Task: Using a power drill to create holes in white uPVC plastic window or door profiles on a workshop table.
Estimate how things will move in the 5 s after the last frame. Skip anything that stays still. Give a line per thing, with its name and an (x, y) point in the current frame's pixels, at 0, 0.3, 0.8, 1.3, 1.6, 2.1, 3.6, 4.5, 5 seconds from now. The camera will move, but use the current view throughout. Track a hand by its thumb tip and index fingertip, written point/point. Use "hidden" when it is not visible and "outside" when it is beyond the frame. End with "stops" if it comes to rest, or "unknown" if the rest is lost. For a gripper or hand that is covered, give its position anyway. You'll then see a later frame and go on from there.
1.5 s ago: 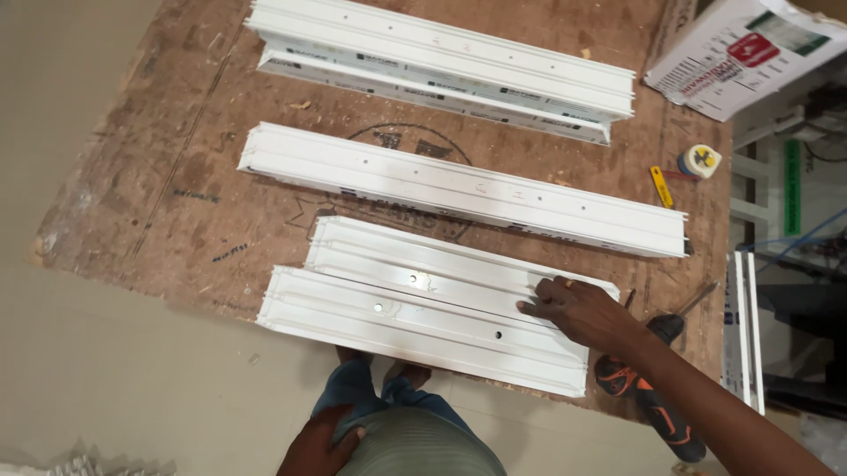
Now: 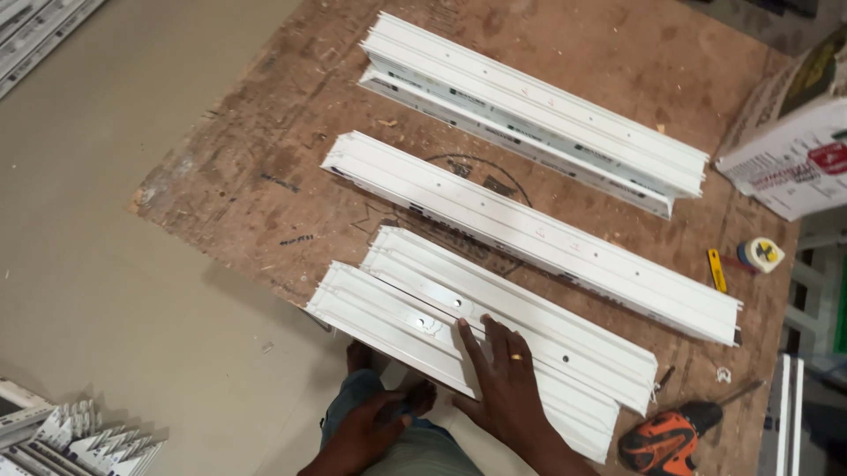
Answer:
short white Baydee uPVC profile: (450, 364) (446, 361) (384, 206) (690, 195) (652, 251) (627, 302) (475, 176) (256, 152) (167, 121)
short white Baydee uPVC profile: (510, 317) (508, 317) (510, 173) outside outside (841, 162) (632, 131) (361, 139) (323, 109)
left hand: (406, 422)/(399, 399) (418, 419)/(416, 396) (492, 398)/(481, 312) (611, 382)/(617, 186) (567, 374)/(606, 227) (541, 396)/(600, 257) (464, 289)/(418, 156) (394, 238)/(343, 160) (315, 246)/(315, 169)
right hand: (450, 402)/(465, 324) (447, 389)/(450, 324) (471, 364)/(545, 271) (509, 348)/(602, 275) (506, 370)/(626, 288) (629, 272)/(646, 252) (521, 246)/(604, 223) (384, 292)/(437, 178) (381, 311)/(429, 169)

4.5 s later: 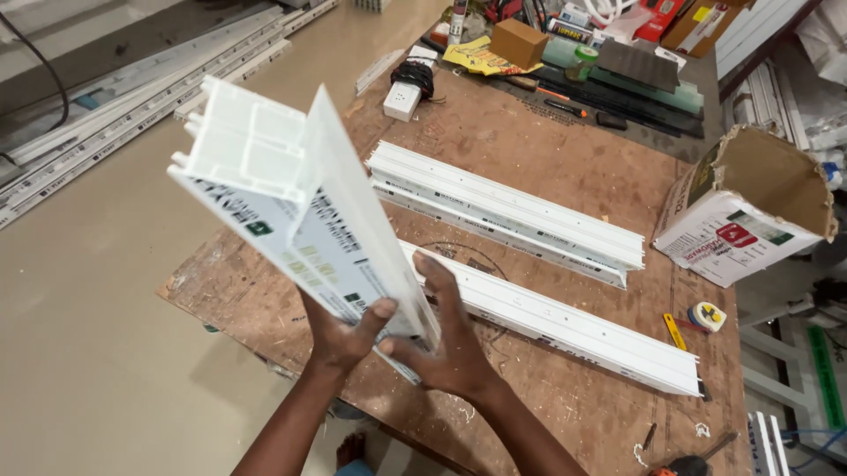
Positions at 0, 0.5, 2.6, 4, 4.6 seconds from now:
short white Baydee uPVC profile: (285, 245) (215, 234) (540, 143) stops
short white Baydee uPVC profile: (364, 231) (328, 226) (554, 129) stops
long white I-Plast uPVC profile: (536, 337) (536, 337) (328, 305) (480, 302) (455, 305)
long white I-Plast uPVC profile: (536, 315) (536, 315) (377, 272) (479, 276) (449, 277)
left hand: (389, 303)/(347, 248) (326, 315)/(321, 259) (464, 309)/(452, 301) (460, 282)/(449, 258) (427, 324)/(427, 273)
right hand: (383, 349)/(420, 258) (380, 368)/(413, 252) (514, 228)/(506, 180) (542, 356)/(549, 301) (504, 336)/(517, 285)

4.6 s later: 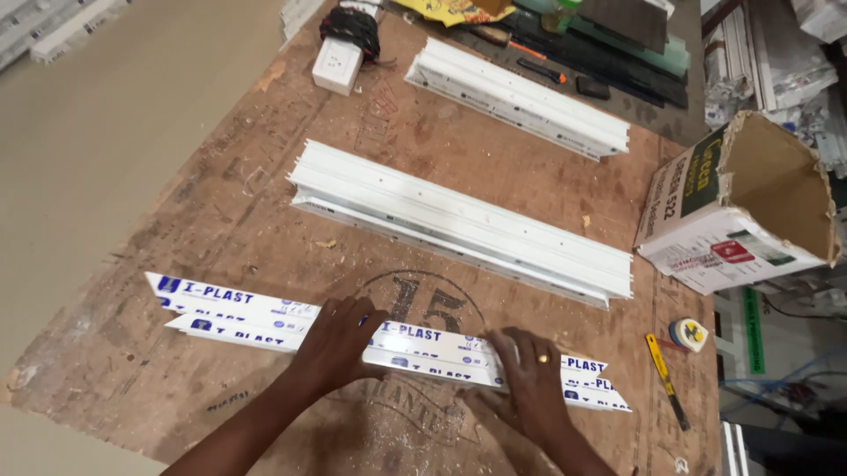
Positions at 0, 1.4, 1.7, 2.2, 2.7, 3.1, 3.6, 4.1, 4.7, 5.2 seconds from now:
long white I-Plast uPVC profile: (417, 338) (364, 475) outside (381, 417) (390, 423) outside outside outside outside outside
long white I-Plast uPVC profile: (417, 361) (258, 422) outside outside outside outside outside outside outside (396, 412)
left hand: (385, 382)/(386, 317) outside/(356, 431) outside/(358, 436) (355, 459)/(389, 392) (402, 430)/(390, 387) outside outside outside outside outside
right hand: (473, 389)/(490, 332) outside/(485, 471) outside outside/(504, 433) outside/(514, 444) outside outside/(444, 461) outside outside (446, 475)/(460, 403)

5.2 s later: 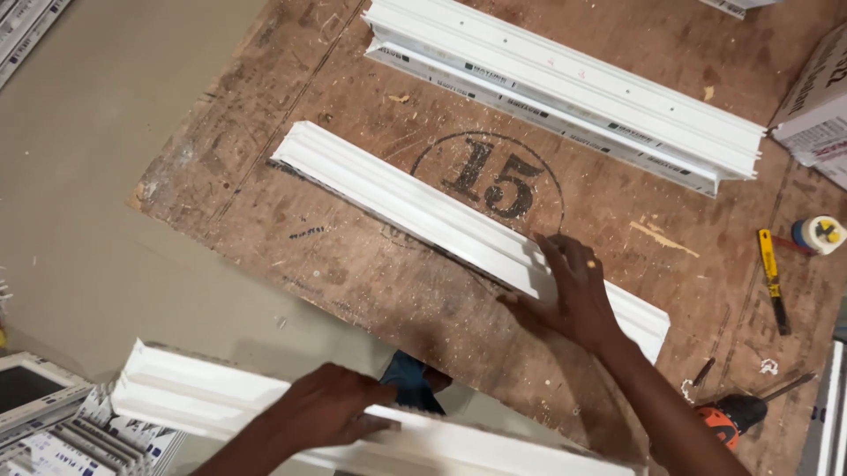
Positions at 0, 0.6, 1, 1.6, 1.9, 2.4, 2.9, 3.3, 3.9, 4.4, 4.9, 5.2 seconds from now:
orange and black cordless drill: (725, 423) (725, 423) (725, 423) (725, 423) (716, 429) (718, 426) (723, 421) (767, 463) (698, 421) (693, 415) (684, 344) (691, 323)
long white I-Plast uPVC profile: (371, 427) (419, 304) (426, 307) (438, 269) (435, 272) (431, 273) (437, 293) (446, 289) (436, 281) stops
long white I-Plast uPVC profile: (470, 235) (470, 212) stops
left hand: (389, 429)/(379, 407) (448, 303)/(440, 286) (491, 371)/(529, 313) (530, 336)/(568, 273) (560, 314)/(557, 285) (511, 338)/(574, 292) (514, 347)/(587, 323) (535, 363)/(579, 316) (539, 367)/(572, 293) (538, 368)/(571, 294) (674, 351)/(709, 282) (731, 357)/(750, 318)
right hand: (517, 302)/(536, 239) (561, 399)/(571, 358) (567, 397)/(572, 345) (693, 430)/(719, 401) (725, 468)/(748, 441) (735, 471)/(756, 440) (700, 470)/(766, 418) (727, 470)/(808, 432) (668, 455)/(682, 385) (661, 448)/(674, 377) (653, 387)/(660, 338) (674, 383)/(676, 364)

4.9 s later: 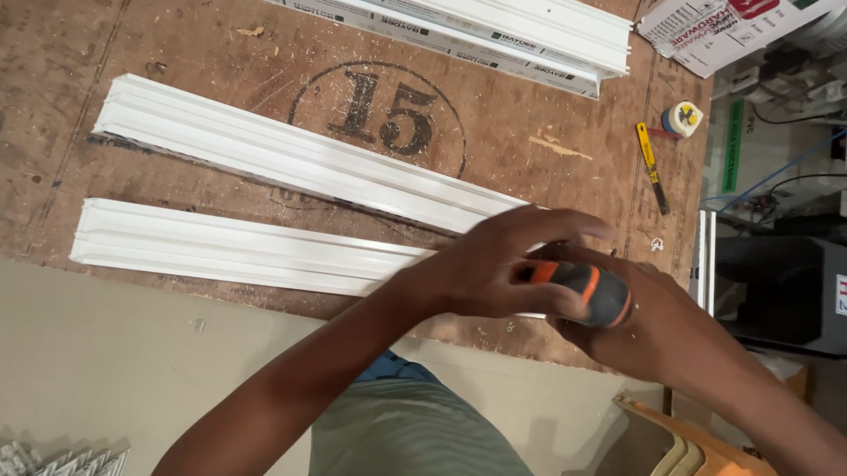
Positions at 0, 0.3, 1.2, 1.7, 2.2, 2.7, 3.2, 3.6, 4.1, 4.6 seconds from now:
orange and black cordless drill: (580, 288) (584, 267) (575, 275) (572, 274) (569, 272) (580, 293) (629, 381) (590, 413) outside outside
long white I-Plast uPVC profile: (318, 262) (318, 262) (318, 262) (318, 262) (318, 262) (318, 262) (376, 294) (380, 305) (412, 290) (404, 292)
left hand: (575, 306)/(594, 225) (625, 307)/(632, 256) (611, 305)/(612, 251) (607, 305)/(611, 252) (602, 308)/(606, 252) (470, 280)/(477, 213) (246, 348)/(251, 275) (243, 329)/(271, 295) (271, 309)/(320, 233) (274, 303)/(307, 226)
right hand: (558, 331)/(557, 280) (574, 322)/(573, 301) (569, 324)/(570, 279) (572, 328)/(564, 252) (568, 323)/(553, 260) (567, 338)/(560, 292) (599, 412)/(591, 344) (551, 435)/(569, 377) outside/(540, 436) outside/(523, 452)

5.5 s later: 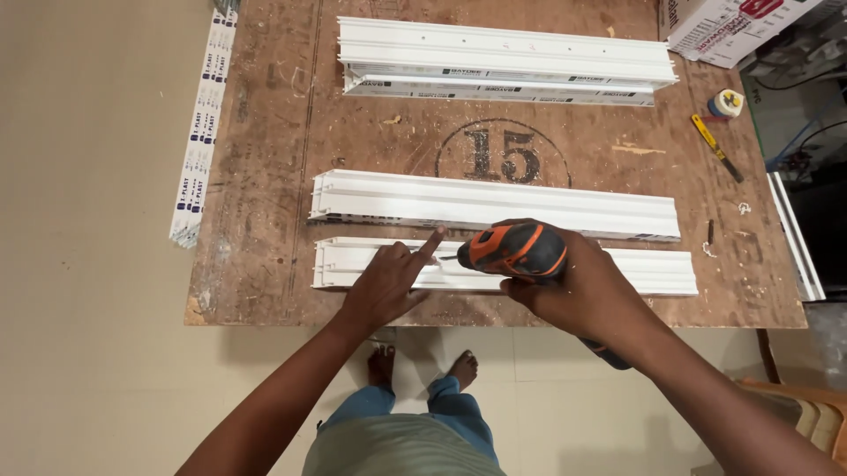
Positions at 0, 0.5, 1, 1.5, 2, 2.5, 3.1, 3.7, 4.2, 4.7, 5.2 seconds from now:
orange and black cordless drill: (516, 251) (505, 245) (500, 232) (501, 233) (504, 234) (503, 232) (498, 229) (499, 231) (505, 224) (523, 230) (706, 304)
long white I-Plast uPVC profile: (503, 271) (498, 270) (486, 244) stops
left hand: (432, 298)/(439, 230) (431, 295)/(439, 225) (450, 233)/(451, 190) (497, 194)/(528, 205) (501, 189)/(522, 208) (496, 189)/(521, 205) (485, 188)/(517, 202) (486, 190)/(515, 202) (489, 181)/(519, 199) (421, 269)/(422, 257) (457, 294)/(453, 248)
right hand: (500, 287)/(500, 248) (493, 281)/(496, 244) (488, 271)/(495, 235) (485, 272)/(504, 243) (486, 270)/(503, 238) (490, 270)/(501, 235) (488, 270)/(496, 231) (491, 270)/(501, 233) (492, 265)/(499, 227) (506, 267)/(498, 224) (669, 329)/(672, 280)

